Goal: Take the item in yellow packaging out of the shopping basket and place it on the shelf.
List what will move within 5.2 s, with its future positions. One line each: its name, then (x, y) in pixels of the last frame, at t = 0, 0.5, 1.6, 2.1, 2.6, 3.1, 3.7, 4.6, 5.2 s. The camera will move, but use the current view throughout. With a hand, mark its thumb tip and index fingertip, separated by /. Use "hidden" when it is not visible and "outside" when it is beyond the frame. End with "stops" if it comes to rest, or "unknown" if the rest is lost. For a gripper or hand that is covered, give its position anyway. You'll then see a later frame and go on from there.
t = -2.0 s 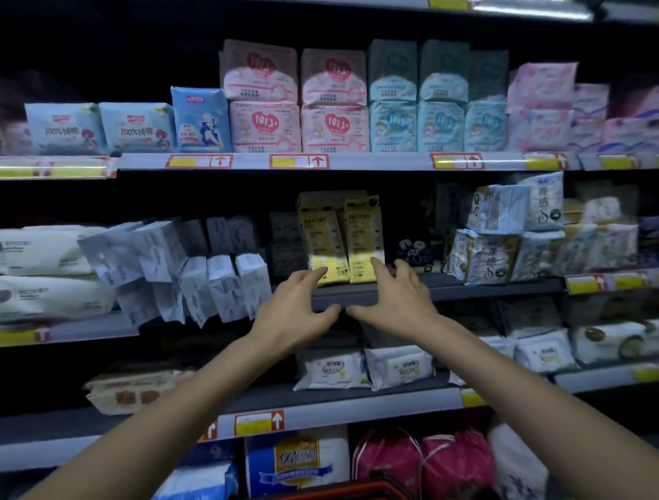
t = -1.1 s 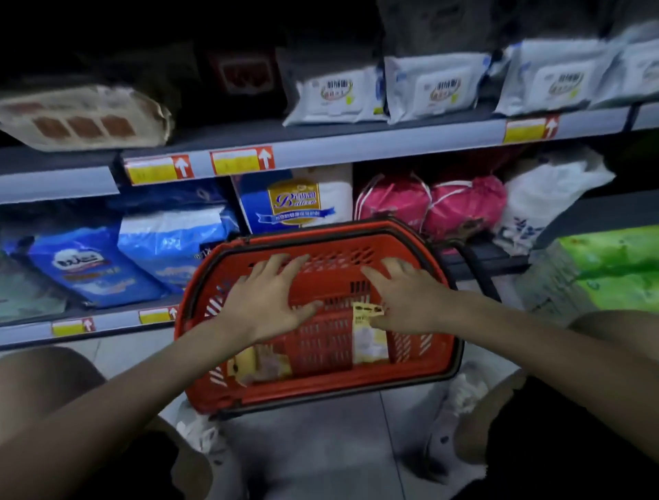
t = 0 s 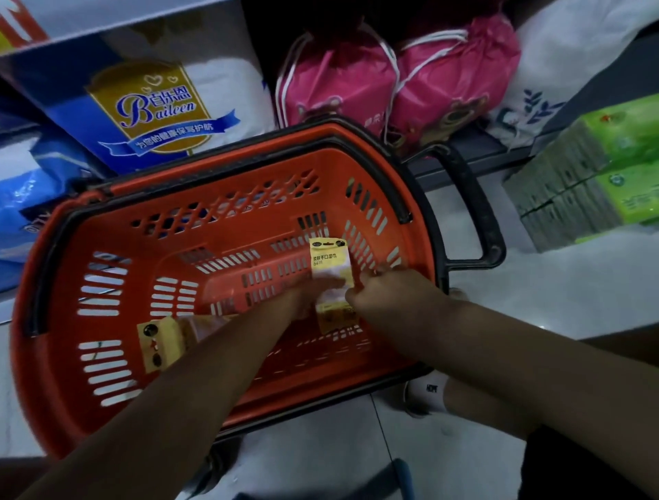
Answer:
yellow wet wipes pack: (334, 286) (334, 283) (187, 258) (217, 241) (218, 190) outside hidden hidden hidden
left hand: (342, 284)/(342, 289) (346, 290)/(346, 283) (227, 255)/(222, 233) (216, 232)/(233, 244) (141, 189)/(175, 191) (32, 103)/outside unknown
right hand: (367, 296)/(343, 286) (374, 297)/(355, 287) (212, 295)/(217, 191) (223, 289)/(240, 190) (249, 227)/(224, 176) (168, 90)/outside unknown

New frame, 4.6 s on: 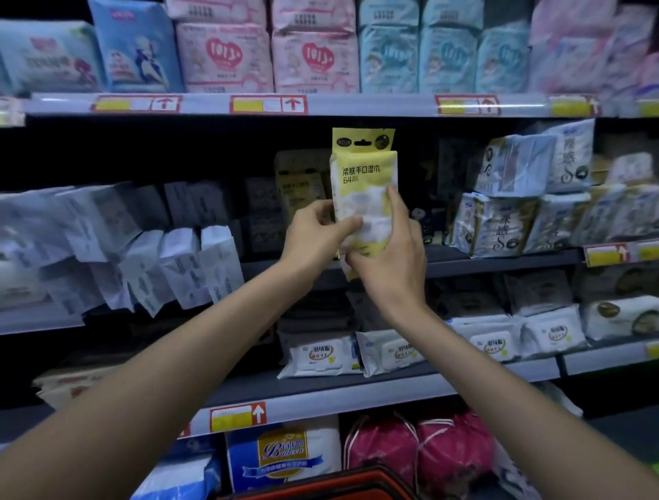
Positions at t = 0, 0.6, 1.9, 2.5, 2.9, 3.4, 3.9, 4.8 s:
left hand: (361, 214)/(347, 203) (347, 246)/(335, 223) (298, 458)/(285, 381) outside outside outside outside outside
right hand: (348, 243)/(395, 186) (347, 248)/(377, 196) (323, 496)/(338, 382) outside outside outside outside outside

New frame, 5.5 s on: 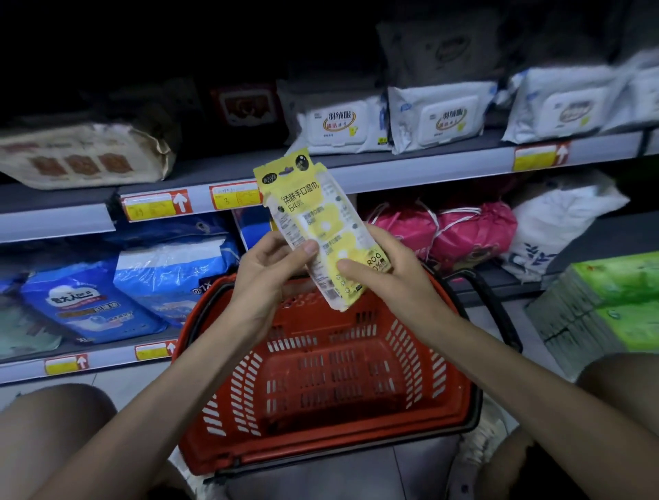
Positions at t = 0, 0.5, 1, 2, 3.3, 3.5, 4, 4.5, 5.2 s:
yellow wet wipes pack: (321, 229) (347, 151) outside outside outside stops
left hand: (313, 248)/(309, 237) (345, 169)/(328, 155) outside outside unknown
right hand: (340, 265)/(342, 230) (343, 229)/(358, 171) (344, 26)/outside outside unknown

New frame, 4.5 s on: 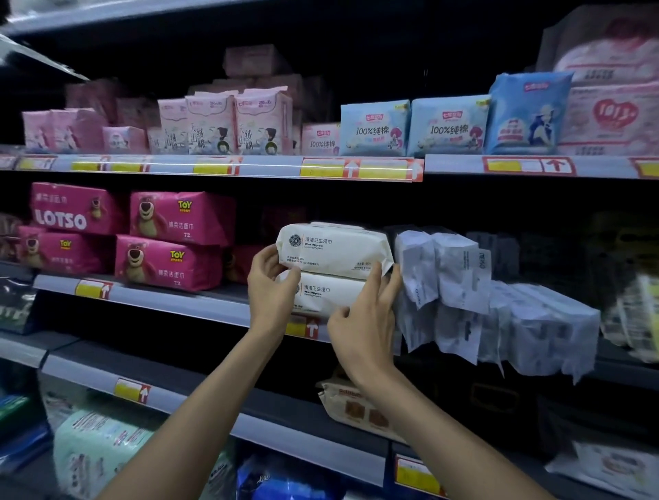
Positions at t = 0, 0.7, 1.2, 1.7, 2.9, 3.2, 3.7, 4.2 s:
left hand: (293, 272)/(282, 248) (297, 296)/(296, 262) (346, 302)/(325, 268) (526, 352)/(478, 278) (442, 317)/(429, 277) (447, 309)/(434, 278) (420, 305)/(408, 254) (428, 307)/(403, 259)
right hand: (345, 308)/(380, 258) (367, 331)/(359, 272) (385, 338)/(371, 291) (558, 341)/(597, 292) (491, 329)/(512, 281) (487, 326)/(505, 289) (467, 296)/(475, 246) (435, 307)/(449, 250)

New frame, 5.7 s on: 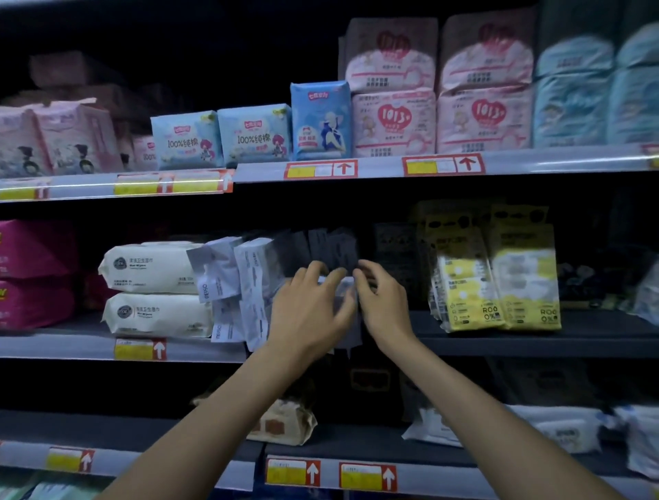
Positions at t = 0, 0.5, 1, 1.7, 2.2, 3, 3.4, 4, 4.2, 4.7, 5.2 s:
yellow wet wipes pack: (525, 269) (525, 269) (525, 269) (525, 269) (525, 269) (525, 269) (525, 269) (525, 269) (525, 269) (524, 266) (511, 264)
left hand: (349, 289)/(341, 273) (338, 263)/(330, 273) (330, 267)/(324, 273) (328, 286)/(328, 294) (324, 276)/(317, 289) (278, 303)/(257, 262) (277, 302)/(256, 261) (349, 308)/(317, 247) (432, 314)/(395, 245) (495, 319)/(452, 251) (471, 313)/(452, 253)
right hand: (357, 270)/(358, 260) (356, 274)/(354, 278) (351, 281)/(351, 278) (341, 279)/(351, 263) (355, 277)/(354, 264) (299, 307)/(313, 271) (296, 308)/(310, 277) (360, 301)/(382, 247) (442, 285)/(470, 234) (524, 312)/(543, 256) (508, 312)/(527, 260)

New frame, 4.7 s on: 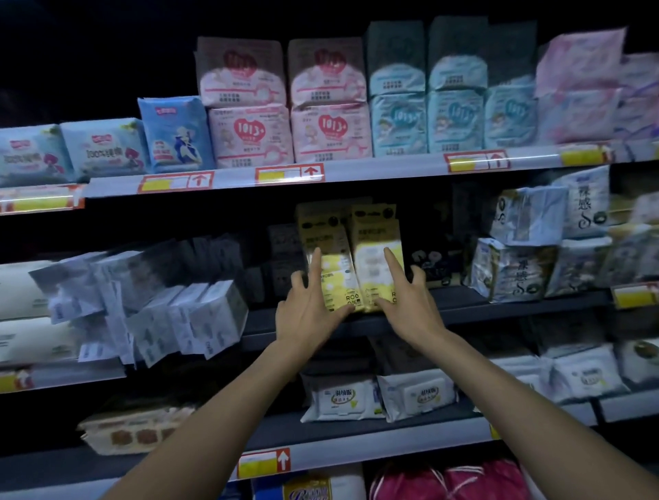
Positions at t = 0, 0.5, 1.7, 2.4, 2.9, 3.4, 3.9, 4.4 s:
yellow wet wipes pack: (377, 257) (372, 256) (373, 254) (374, 253) (374, 254) (404, 258) (388, 251) (374, 256)
left hand: (353, 305)/(315, 249) (342, 301)/(323, 250) (336, 276)/(317, 248) (334, 291)/(316, 288) (328, 295)/(317, 295) (371, 268)/(368, 272) (389, 284)/(373, 263) (353, 268)/(353, 273)
right hand: (378, 296)/(388, 248) (372, 297)/(382, 251) (375, 276)/(375, 240) (354, 300)/(390, 245) (354, 293)/(391, 243) (407, 291)/(407, 260) (410, 272)/(410, 258) (383, 279)/(389, 264)

